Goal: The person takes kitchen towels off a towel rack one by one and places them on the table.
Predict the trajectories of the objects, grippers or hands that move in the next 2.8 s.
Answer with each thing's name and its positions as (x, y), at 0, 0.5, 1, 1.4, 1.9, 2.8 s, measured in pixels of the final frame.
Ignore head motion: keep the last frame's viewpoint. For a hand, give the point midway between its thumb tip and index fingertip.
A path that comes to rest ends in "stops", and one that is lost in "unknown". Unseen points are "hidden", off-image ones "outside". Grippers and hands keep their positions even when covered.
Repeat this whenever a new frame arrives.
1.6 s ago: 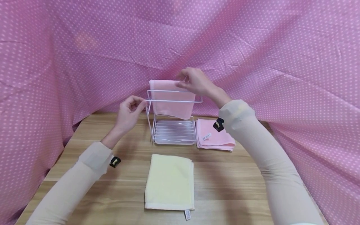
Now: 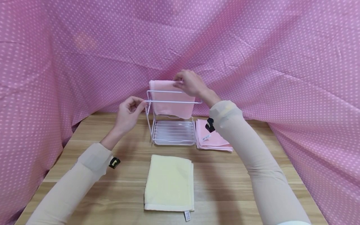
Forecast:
pink kitchen towel: (173, 98) (174, 95) (176, 90) (178, 86) (179, 79) (182, 69)
right hand: (171, 84) (172, 80) (175, 75) (177, 71) (181, 62) (186, 49)

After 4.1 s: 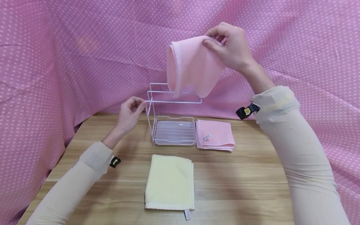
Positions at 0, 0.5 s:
pink kitchen towel: (196, 64) (204, 72)
right hand: (201, 41) (212, 48)

